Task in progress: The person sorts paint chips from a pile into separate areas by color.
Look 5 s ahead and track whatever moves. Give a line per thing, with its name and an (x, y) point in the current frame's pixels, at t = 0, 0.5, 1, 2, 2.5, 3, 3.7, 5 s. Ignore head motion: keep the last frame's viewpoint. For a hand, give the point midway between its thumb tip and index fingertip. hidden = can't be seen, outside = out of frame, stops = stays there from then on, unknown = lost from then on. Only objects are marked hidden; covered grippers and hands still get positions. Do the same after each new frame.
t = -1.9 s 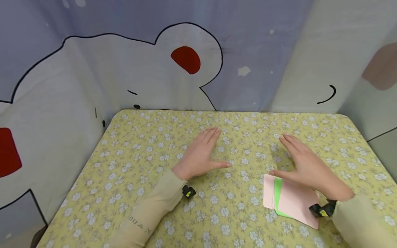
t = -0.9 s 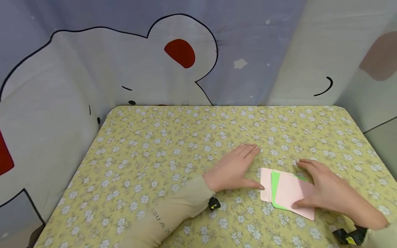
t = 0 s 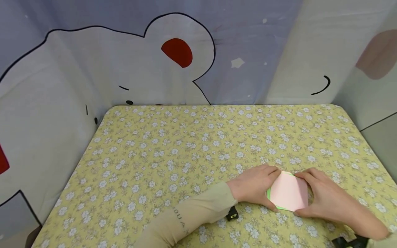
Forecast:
pink paint chip: (289, 193) (286, 187) (275, 177) (233, 152) (213, 150) (196, 138) (185, 136) (185, 136)
left hand: (277, 188) (274, 185) (263, 174) (223, 151) (206, 148) (190, 138) (178, 135) (187, 133)
right hand: (288, 193) (285, 187) (275, 177) (238, 152) (220, 149) (203, 137) (192, 136) (202, 130)

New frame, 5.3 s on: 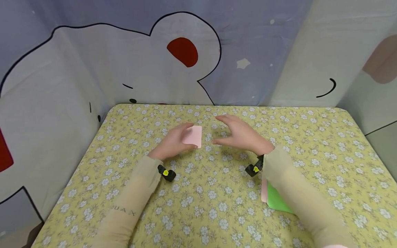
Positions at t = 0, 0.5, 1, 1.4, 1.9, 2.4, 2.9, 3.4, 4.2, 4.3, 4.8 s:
green paint chip: (279, 198) (279, 198) (279, 198) (279, 198) (279, 198) (279, 198) (279, 198) (289, 194) (287, 189) (286, 187) (276, 178)
left hand: (194, 135) (202, 138) (211, 144) (217, 151) (226, 162) (250, 170) (269, 184) (272, 189) (270, 185) (269, 183) (262, 174)
right hand: (212, 129) (225, 131) (242, 132) (257, 143) (275, 157) (281, 172) (286, 187) (286, 191) (284, 186) (283, 185) (276, 178)

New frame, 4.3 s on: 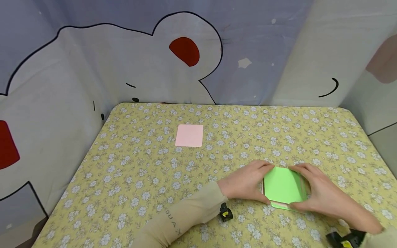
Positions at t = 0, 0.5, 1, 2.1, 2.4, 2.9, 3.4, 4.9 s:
green paint chip: (284, 185) (276, 176) (264, 166) (247, 147) (241, 142) (239, 138) stops
left hand: (269, 182) (262, 173) (251, 162) (235, 146) (231, 140) (228, 136) (229, 136) (235, 146)
right hand: (283, 184) (276, 177) (267, 166) (249, 147) (244, 142) (241, 137) (240, 137) (258, 142)

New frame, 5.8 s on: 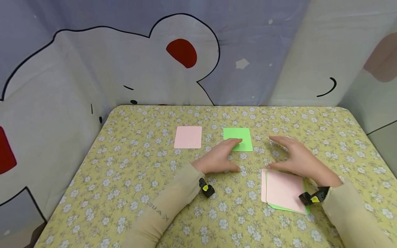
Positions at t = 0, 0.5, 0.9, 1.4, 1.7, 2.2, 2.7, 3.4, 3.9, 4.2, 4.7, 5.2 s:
pink paint chip: (285, 192) (285, 192) (285, 192) (285, 192) (285, 192) (285, 191) (285, 191) (284, 189) (281, 185) (277, 183) (270, 180) (259, 172)
left hand: (239, 153) (244, 156) (250, 159) (261, 169) (269, 176) (274, 187) (273, 186) (273, 185) (269, 180) (266, 178) (259, 175) (248, 169)
right hand: (264, 151) (270, 154) (274, 160) (281, 171) (283, 177) (285, 189) (284, 190) (284, 187) (280, 184) (276, 183) (272, 180) (262, 173)

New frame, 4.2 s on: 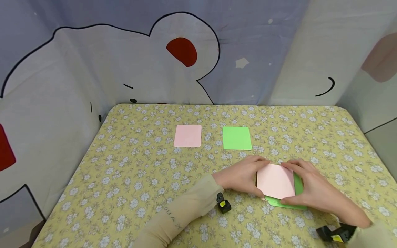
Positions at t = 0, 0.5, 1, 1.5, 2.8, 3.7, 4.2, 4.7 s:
pink paint chip: (276, 181) (269, 178) (258, 171) (248, 167) (219, 156) (195, 146) (188, 133) (189, 134)
left hand: (265, 177) (258, 173) (247, 167) (236, 163) (209, 153) (185, 144) (180, 131) (180, 133)
right hand: (275, 181) (271, 179) (261, 172) (250, 167) (223, 156) (199, 147) (192, 132) (193, 132)

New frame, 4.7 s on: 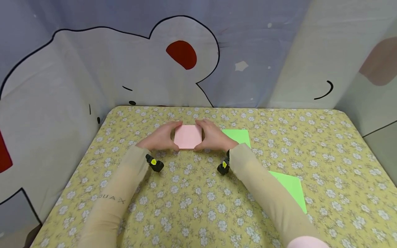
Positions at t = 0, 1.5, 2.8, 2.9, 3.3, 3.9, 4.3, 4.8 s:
left hand: (180, 135) (179, 136) (200, 142) (202, 143) (211, 150) (220, 155) (231, 159) (248, 167)
right hand: (193, 134) (191, 135) (216, 131) (219, 133) (230, 138) (245, 142) (257, 145) (268, 152)

